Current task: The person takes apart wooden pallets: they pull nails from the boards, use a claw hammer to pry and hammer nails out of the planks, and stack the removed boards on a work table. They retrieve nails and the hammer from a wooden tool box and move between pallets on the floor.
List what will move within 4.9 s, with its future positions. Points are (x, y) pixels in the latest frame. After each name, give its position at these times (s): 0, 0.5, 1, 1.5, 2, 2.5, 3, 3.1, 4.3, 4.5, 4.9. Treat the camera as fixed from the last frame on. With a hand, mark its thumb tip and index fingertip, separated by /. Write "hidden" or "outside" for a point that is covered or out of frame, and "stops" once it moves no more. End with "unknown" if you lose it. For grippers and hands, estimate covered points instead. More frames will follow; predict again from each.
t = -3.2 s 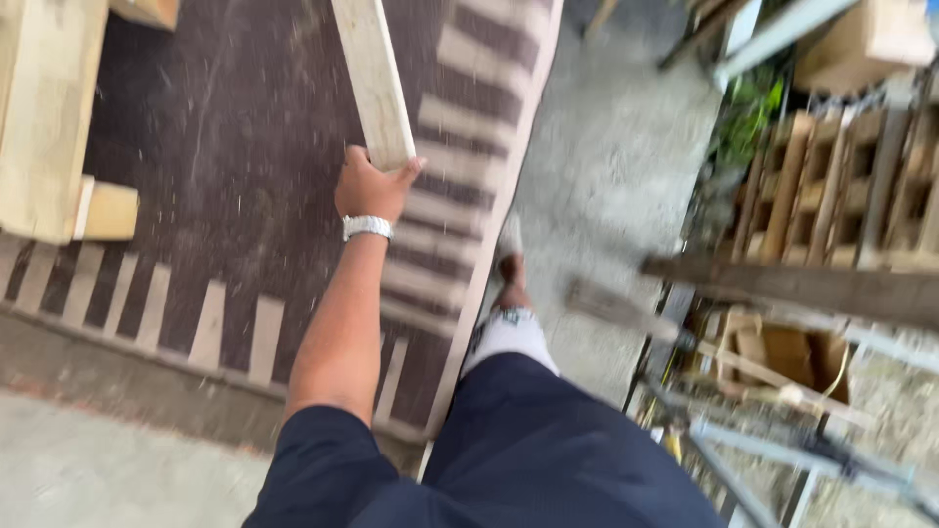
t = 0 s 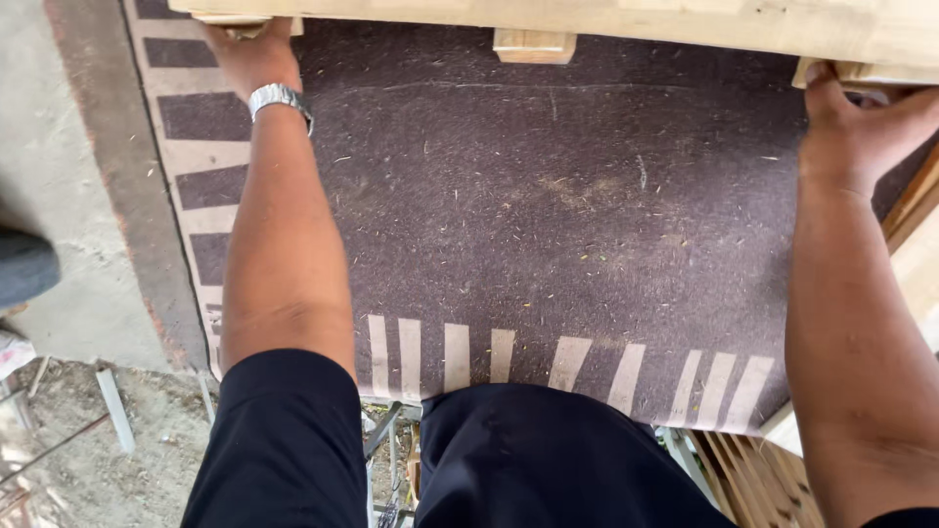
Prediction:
wooden pallet frame: (534, 44) (540, 156) (532, 258) (499, 232) (576, 305) (553, 336) (518, 359) (508, 347) (570, 338) (566, 328) (565, 352)
pale board with dark stain: (587, 15) (567, 103) (573, 216) (540, 174) (574, 233) (577, 355) (547, 373) (541, 357) (588, 322) (588, 312) (615, 298)
brown board with knot: hidden hidden (555, 166) (539, 126) (597, 202) (569, 352) (514, 370) (509, 360) (516, 368) (533, 374) (582, 376)
greyish board: hidden hidden (717, 56) (739, 3) (630, 13) (614, 191) (578, 219) (566, 199) (368, 189) (363, 202) (633, 183)
yellowish board: hidden hidden hidden outside outside (596, 102) (551, 145) (538, 129) (255, 162) (250, 183) hidden
pale patchy board: hidden hidden hidden hidden outside (600, 76) (514, 135) hidden hidden hidden hidden
right hand: (821, 49)/outside (797, 177)/outside (769, 261)/(900, 250) (757, 245)/(874, 242) (759, 257)/(843, 248) (730, 326)/(818, 321) (778, 370)/(765, 305) (773, 359)/(761, 298) (757, 331)/(836, 328) (779, 358)/(849, 340) (935, 370)/outside

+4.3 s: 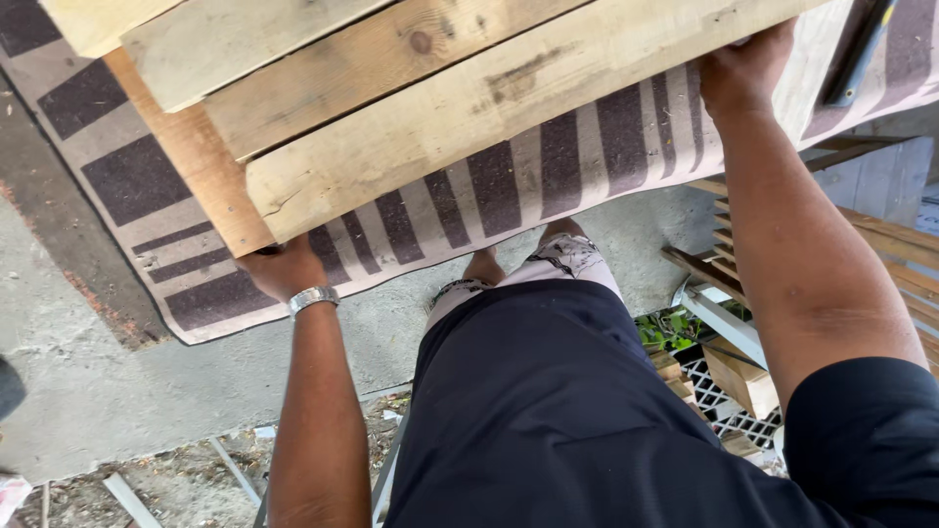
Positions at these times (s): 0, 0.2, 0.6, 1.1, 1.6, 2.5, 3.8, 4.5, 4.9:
wooden pallet frame: (506, 81) (516, 73) (543, 117) (530, 132) (490, 37) stops
pale board with dark stain: (528, 91) (532, 87) (553, 60) (500, 73) (472, 102) (456, 36) hidden outside outside
brown board with knot: (433, 41) (453, 36) (509, 21) stops
greyish board: (249, 37) (269, 39) outside stops
yellowish board: (103, 18) (101, 34) hidden hidden hidden outside (463, 72) (498, 115) (483, 115)
left hand: (296, 214)/(235, 227) (308, 224)/(269, 242) (567, 124)/(479, 119) (532, 121)/(463, 123) (195, 246)/(192, 254) (167, 204)/(182, 205) (62, 225)/(92, 225) (204, 245)/(211, 242) (200, 245)/(212, 250)
right hand: (690, 4)/outside (725, 32)/outside outside outside/(779, 3) outside/(757, 0) outside unknown

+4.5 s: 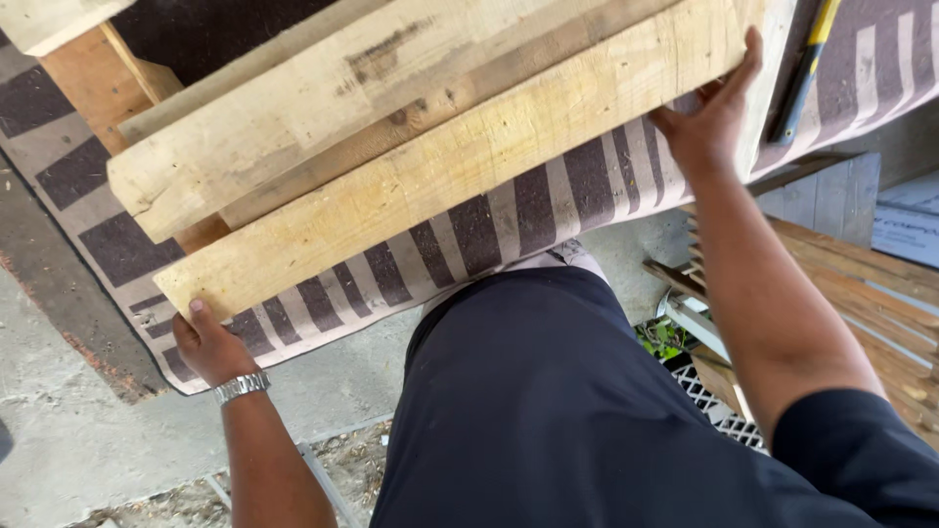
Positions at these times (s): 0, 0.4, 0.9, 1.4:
yellowish board: (469, 158) (456, 159) (465, 152) (440, 156)
left hand: (190, 301)/(197, 296) (186, 302)/(198, 304) (208, 294)/(214, 300) (218, 291)/(217, 305)
right hand: (650, 106)/(757, 24) (649, 93)/(732, 38) (675, 91)/(716, 58) unknown

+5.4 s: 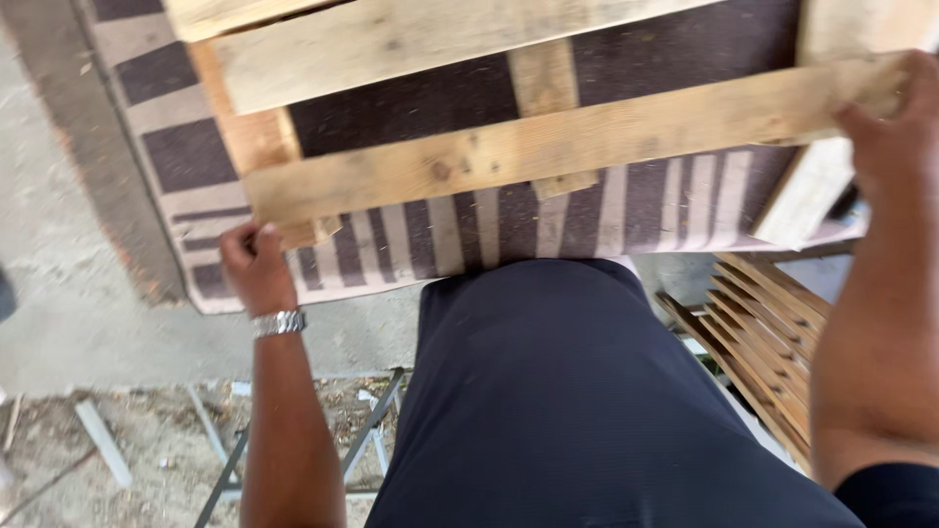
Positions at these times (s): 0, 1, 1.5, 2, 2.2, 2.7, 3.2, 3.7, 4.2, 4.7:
brown board with knot: (565, 144) (513, 59) stops
greyish board: (455, 32) outside (503, 47) (500, 89) (553, 157) (580, 166) (574, 172) (663, 167) (745, 169) (745, 163)
left hand: (268, 225)/(258, 223) (216, 81)/(199, 79) (195, 115)/(130, 106) (148, 179)/(162, 180) (234, 237)/(235, 241) (272, 231)/(264, 233) (271, 231)/(262, 234) (424, 205)/(396, 182) (770, 155)/(808, 63) (755, 152)/(799, 62)

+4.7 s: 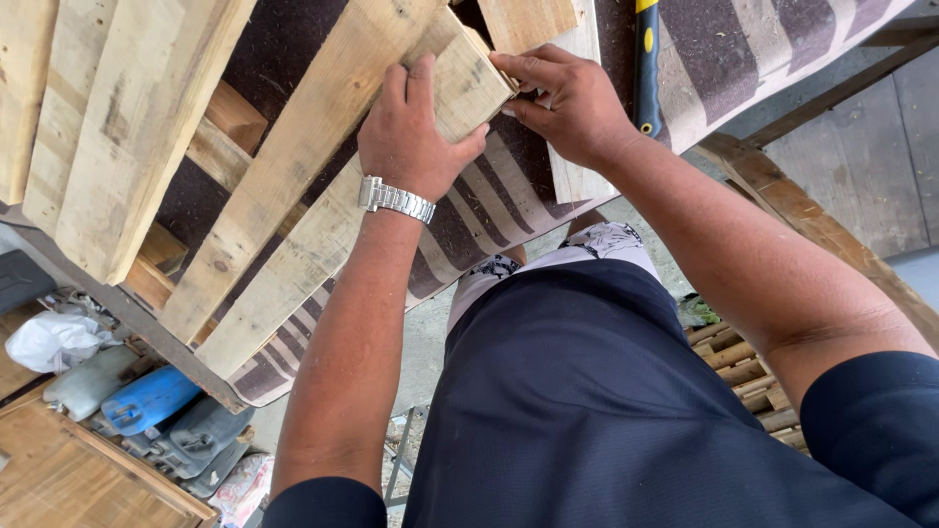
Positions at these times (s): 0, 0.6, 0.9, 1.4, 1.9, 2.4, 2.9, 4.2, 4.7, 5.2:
yellow-handled claw hammer: (647, 44) (647, 44) (650, 37) (643, 69) (595, 112) (611, 113) (644, 124) (635, 135) (594, 164) (566, 156)
bunch of dark nails: hidden hidden hidden hidden hidden (406, 92) (422, 153) (429, 161) (483, 177) (557, 223)
left hand: (483, 134)/(426, 55) (484, 137)/(429, 57) (482, 138)/(430, 56) (480, 135)/(429, 52) (479, 132)/(428, 48) (444, 91)/(414, 45) (409, 127)/(416, 111) (417, 126)/(430, 104) (493, 160)/(496, 156) (550, 213)/(563, 208)
right hand: (511, 110)/(494, 54) (615, 32)/outside (640, 45)/(667, 9) (650, 89)/(631, 82) (613, 141)/(594, 143) (631, 143)/(607, 141) (657, 161)/(638, 154) (651, 176)/(632, 164) (620, 207)/(602, 188) (566, 219)/(568, 188)

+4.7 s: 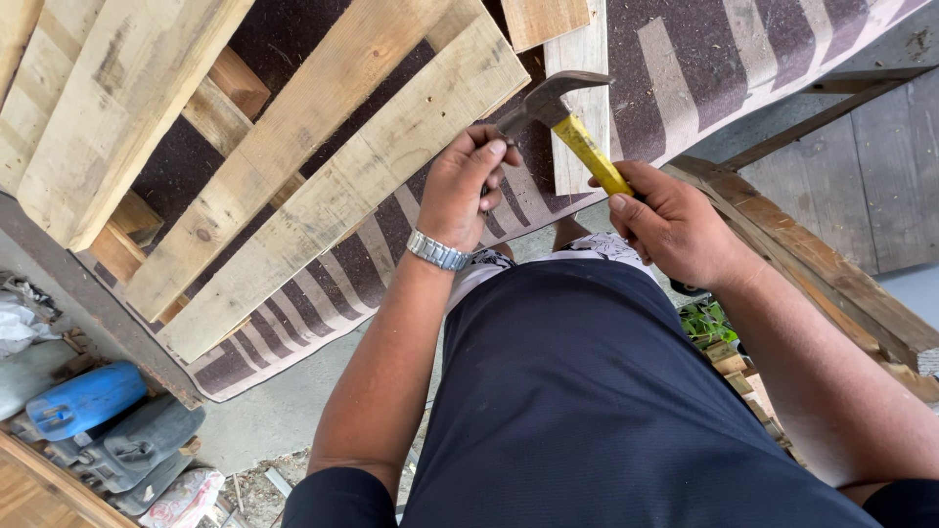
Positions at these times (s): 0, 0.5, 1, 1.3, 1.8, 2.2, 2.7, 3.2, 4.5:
greyish board: (345, 191) (345, 191) (345, 191) (345, 191) (320, 207) (310, 220) (328, 209) (314, 209) (320, 209)
yellow-handled claw hammer: (594, 158) (569, 148) (560, 134) (632, 96) (624, 122) (617, 107) (607, 119) (586, 113) (608, 98)
bunch of dark nails: (487, 164) (555, 213) (548, 210) (464, 109) hidden hidden hidden hidden hidden
left hand: (499, 148)/(501, 145) (548, 204)/(560, 201) (557, 211)/(559, 204) (497, 96)/(493, 90) (504, 67)/(497, 48) (504, 64)/(498, 50) (503, 67)/(499, 60) (503, 67)/(496, 65) (441, 74)/(426, 61)
right hand: (617, 198)/(599, 183) (565, 207)/(568, 179) (566, 196)/(572, 162) (616, 157)/(623, 126) (631, 179)/(629, 151) (633, 165)/(631, 112) (630, 171)/(628, 117) (613, 155)/(612, 120) (624, 157)/(614, 140)

